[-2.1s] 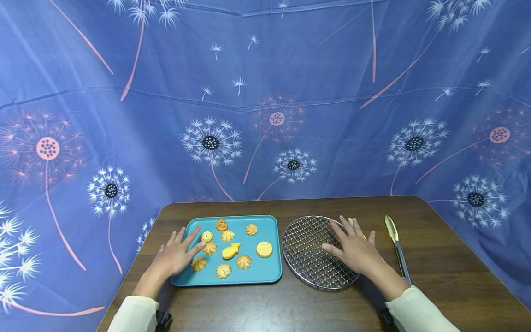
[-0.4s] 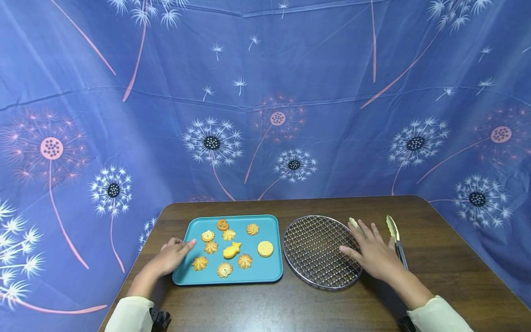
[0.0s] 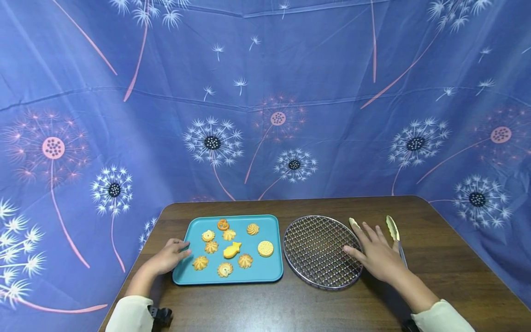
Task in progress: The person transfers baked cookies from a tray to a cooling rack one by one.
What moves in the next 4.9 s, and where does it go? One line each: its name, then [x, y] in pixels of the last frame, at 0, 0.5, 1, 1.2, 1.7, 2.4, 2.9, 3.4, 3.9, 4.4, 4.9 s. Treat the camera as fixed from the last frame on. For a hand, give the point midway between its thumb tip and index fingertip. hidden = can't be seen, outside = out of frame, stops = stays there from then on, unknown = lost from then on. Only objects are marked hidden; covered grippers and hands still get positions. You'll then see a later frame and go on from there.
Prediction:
metal tongs with cream tips: [400, 248] [400, 248] [400, 248] [400, 248] [400, 248] [400, 248] [400, 248] [400, 248] [381, 250] stops

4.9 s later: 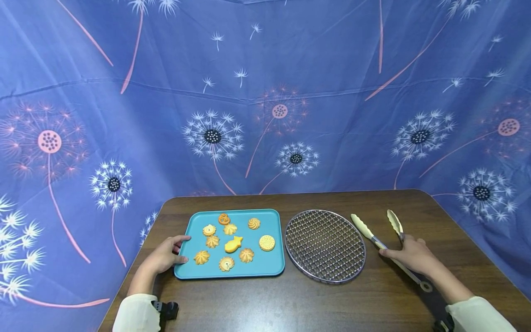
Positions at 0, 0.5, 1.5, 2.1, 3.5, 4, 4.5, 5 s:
metal tongs with cream tips: [391, 247] [393, 245] [391, 241] [385, 239] [375, 235] [372, 236] [368, 236] [363, 238]
right hand: [400, 248] [403, 243] [395, 241] [390, 241] [381, 238] [378, 238] [375, 238] [369, 240]

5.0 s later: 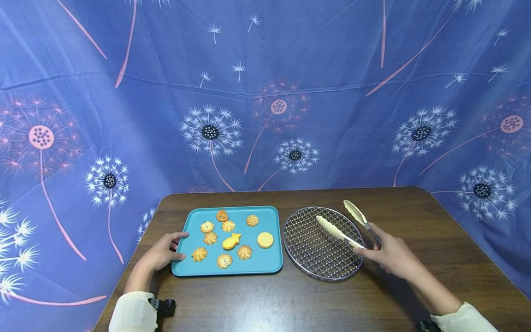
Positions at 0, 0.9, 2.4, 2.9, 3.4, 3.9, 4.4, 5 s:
metal tongs with cream tips: [363, 240] [349, 243] [321, 251] [315, 253] [311, 255] [306, 255] [302, 255] [298, 253]
right hand: [368, 238] [352, 241] [324, 251] [319, 253] [315, 254] [311, 254] [306, 253] [301, 252]

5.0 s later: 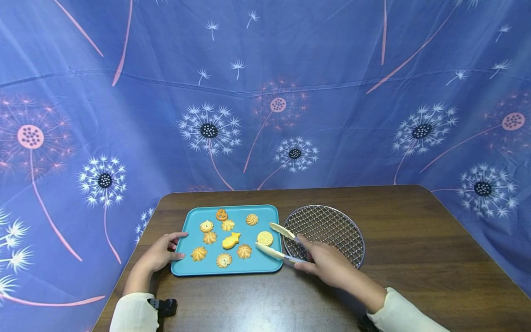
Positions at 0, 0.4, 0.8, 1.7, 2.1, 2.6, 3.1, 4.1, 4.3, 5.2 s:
metal tongs with cream tips: [299, 253] [297, 251] [296, 249] [295, 249] [298, 249] [301, 249] [305, 248] [314, 246] [317, 246] [326, 245]
round yellow sandwich cookie: [265, 239] [265, 239] [266, 236] [265, 236] [268, 235] [270, 235] [274, 233] [281, 229] [284, 228] [295, 227]
right hand: [302, 252] [300, 251] [299, 250] [299, 250] [302, 249] [304, 250] [309, 249] [316, 246] [319, 246] [329, 245]

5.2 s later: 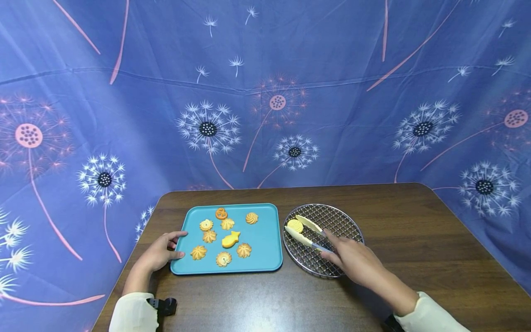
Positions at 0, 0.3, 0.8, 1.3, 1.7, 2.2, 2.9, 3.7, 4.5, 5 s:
metal tongs with cream tips: [326, 243] [328, 243] [330, 243] [331, 244] [331, 244] [330, 243] [327, 243] [322, 246] [315, 248] [310, 251]
right hand: [329, 243] [331, 243] [332, 242] [333, 243] [334, 243] [333, 242] [330, 242] [324, 244] [316, 246] [311, 249]

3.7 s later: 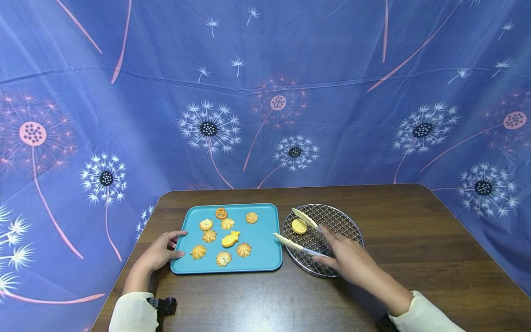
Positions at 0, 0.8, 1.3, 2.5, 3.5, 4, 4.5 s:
metal tongs with cream tips: [322, 245] [315, 248] [309, 251] [295, 258] [286, 261] [281, 262] [280, 263]
right hand: [323, 243] [316, 245] [311, 249] [299, 258] [287, 261] [281, 263] [280, 265]

